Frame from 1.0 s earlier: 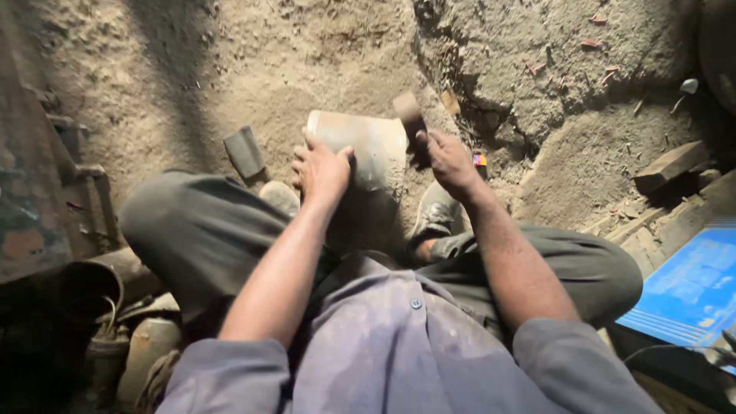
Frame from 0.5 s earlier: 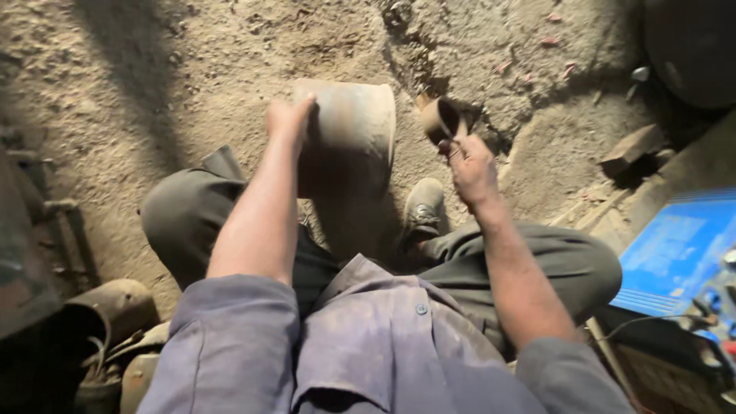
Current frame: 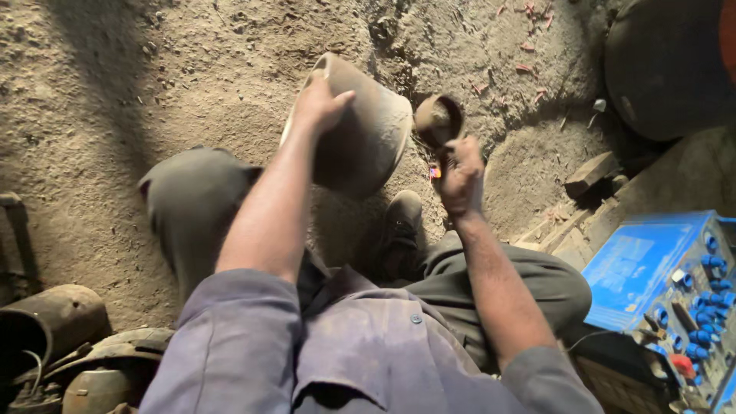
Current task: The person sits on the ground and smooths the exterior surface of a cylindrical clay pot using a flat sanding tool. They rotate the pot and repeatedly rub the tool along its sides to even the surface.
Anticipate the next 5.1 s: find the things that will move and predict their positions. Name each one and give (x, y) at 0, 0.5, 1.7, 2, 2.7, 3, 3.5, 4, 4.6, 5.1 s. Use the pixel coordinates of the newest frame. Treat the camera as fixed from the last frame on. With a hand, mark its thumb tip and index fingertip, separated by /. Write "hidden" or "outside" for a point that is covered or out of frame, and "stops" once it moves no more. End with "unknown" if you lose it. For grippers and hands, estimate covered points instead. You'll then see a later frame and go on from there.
dusty cylindrical pot: (350, 127) (352, 120) (351, 113) (352, 115) (357, 117) (357, 113) (353, 115) stops
rusty ring-shaped scraping tool: (438, 121) (456, 109) (430, 112) (447, 106) (468, 109) (429, 112) (441, 98) (442, 98) (436, 107) (422, 128)
left hand: (349, 92)/(319, 72) (354, 84)/(320, 57) (368, 83)/(341, 60) (368, 84)/(340, 59) (368, 83)/(340, 64) (367, 83)/(339, 64) (366, 83)/(335, 62) (363, 83)/(332, 64) stops
right hand: (440, 150)/(438, 155) (453, 143)/(452, 130) (436, 141)/(435, 132) (443, 139)/(438, 132) (447, 133)/(447, 134) (445, 132)/(437, 128) (438, 127)/(436, 126) (441, 122)/(440, 118) (434, 128)/(436, 128) (416, 148)/(423, 147)

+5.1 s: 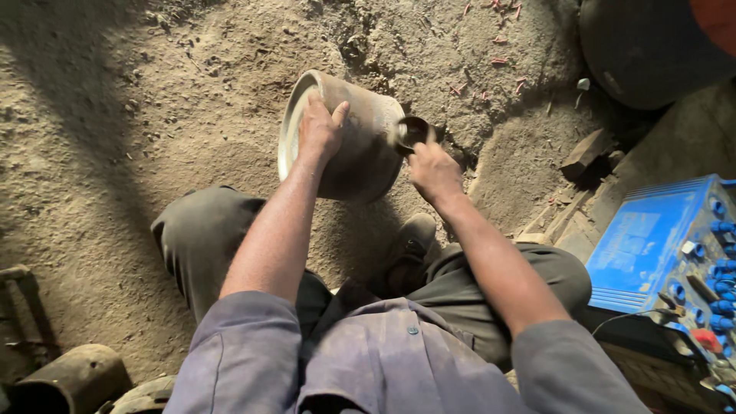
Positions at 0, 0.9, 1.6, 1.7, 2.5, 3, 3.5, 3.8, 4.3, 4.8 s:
dusty cylindrical pot: (342, 136) (363, 172) (363, 172) (365, 173) (353, 170) (351, 168) (350, 172) (349, 168) (347, 173) (341, 176)
rusty ring-shaped scraping tool: (412, 135) (339, 171) (348, 168) (344, 164) (341, 181) (342, 168) (343, 173) (354, 123) (344, 143) (341, 158)
left hand: (344, 104)/(315, 93) (350, 176)/(313, 163) (371, 175)/(330, 145) (368, 175)/(331, 141) (360, 203)/(349, 164) (358, 181)/(353, 144) (360, 187)/(355, 150) (368, 152)/(366, 114) (362, 165)/(358, 126) (359, 169)/(354, 131)
right hand: (409, 155)/(416, 153) (351, 200)/(355, 188) (391, 178)/(378, 170) (396, 146)/(395, 135) (379, 126)/(379, 134) (374, 124)/(375, 137) (376, 126)/(374, 138) (376, 128)/(376, 142) (374, 129)/(373, 142) (372, 132)/(368, 136)

